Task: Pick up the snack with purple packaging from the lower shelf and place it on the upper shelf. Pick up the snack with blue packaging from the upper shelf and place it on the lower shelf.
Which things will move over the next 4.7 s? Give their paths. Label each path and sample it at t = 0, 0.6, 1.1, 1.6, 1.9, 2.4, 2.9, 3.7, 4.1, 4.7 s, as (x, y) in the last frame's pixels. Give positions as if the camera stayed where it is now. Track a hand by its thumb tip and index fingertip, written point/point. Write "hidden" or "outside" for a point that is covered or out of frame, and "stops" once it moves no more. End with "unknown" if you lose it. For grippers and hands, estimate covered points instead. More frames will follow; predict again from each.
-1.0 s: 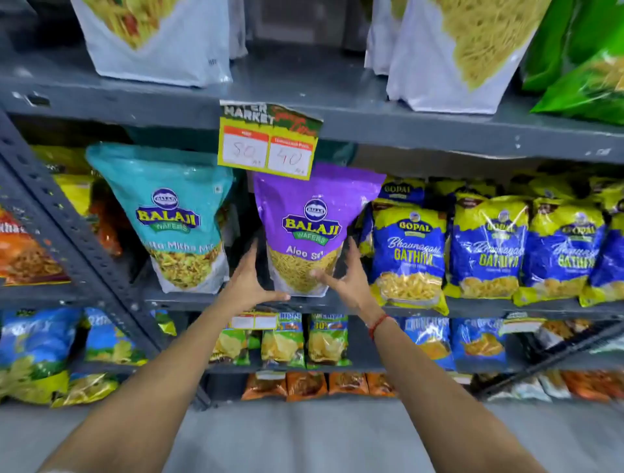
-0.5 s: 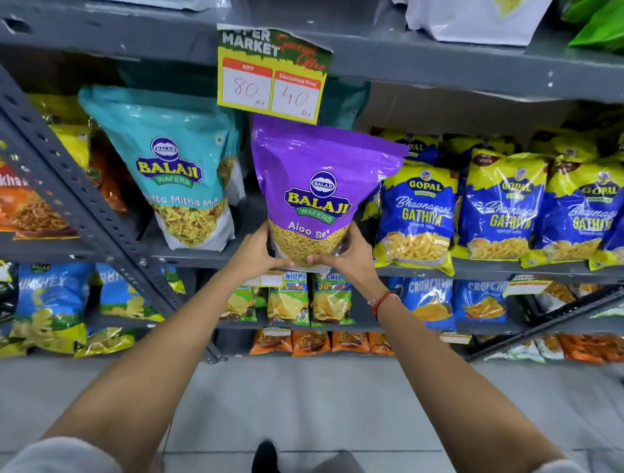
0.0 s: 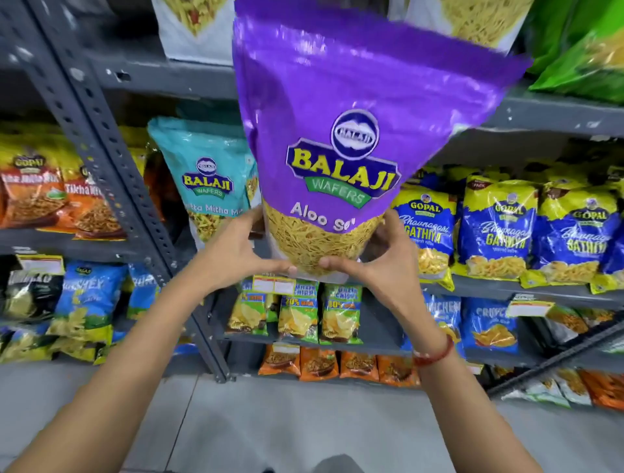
purple Balaji Aloo Sev pouch: (341, 161) outside outside outside stops
teal Balaji Khatta Mitha pouch: (198, 21) (198, 21) (198, 21) (198, 21) outside outside (131, 43) (316, 215) (320, 206) (321, 204)
left hand: (301, 270)/(293, 218) (313, 30)/outside (309, 33)/outside outside (204, 40)/outside (142, 33)/outside (174, 187)/(117, 122) (300, 264)/(283, 227) (308, 252)/(291, 217) (309, 249)/(290, 215)
right hand: (318, 260)/(358, 213) outside outside outside outside (145, 4)/outside (175, 164)/(227, 112) (312, 264)/(338, 237) (319, 249)/(343, 225) (318, 245)/(352, 217)

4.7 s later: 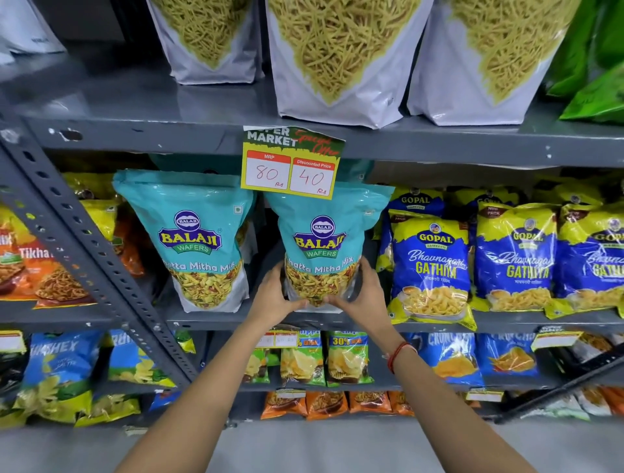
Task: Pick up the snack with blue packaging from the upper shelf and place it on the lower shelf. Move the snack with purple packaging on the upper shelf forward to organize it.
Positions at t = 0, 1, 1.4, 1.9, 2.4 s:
purple Balaji Aloo Sev pouch: (341, 34) outside outside outside outside
left hand: (312, 300)/(287, 259) (321, 105)/(294, 6) (240, 82)/(215, 3) (140, 87)/(121, 1) (139, 106)/(124, 18)
right hand: (323, 295)/(357, 256) (338, 83)/(409, 17) (261, 65)/outside (177, 65)/(225, 5) (196, 107)/(236, 8)

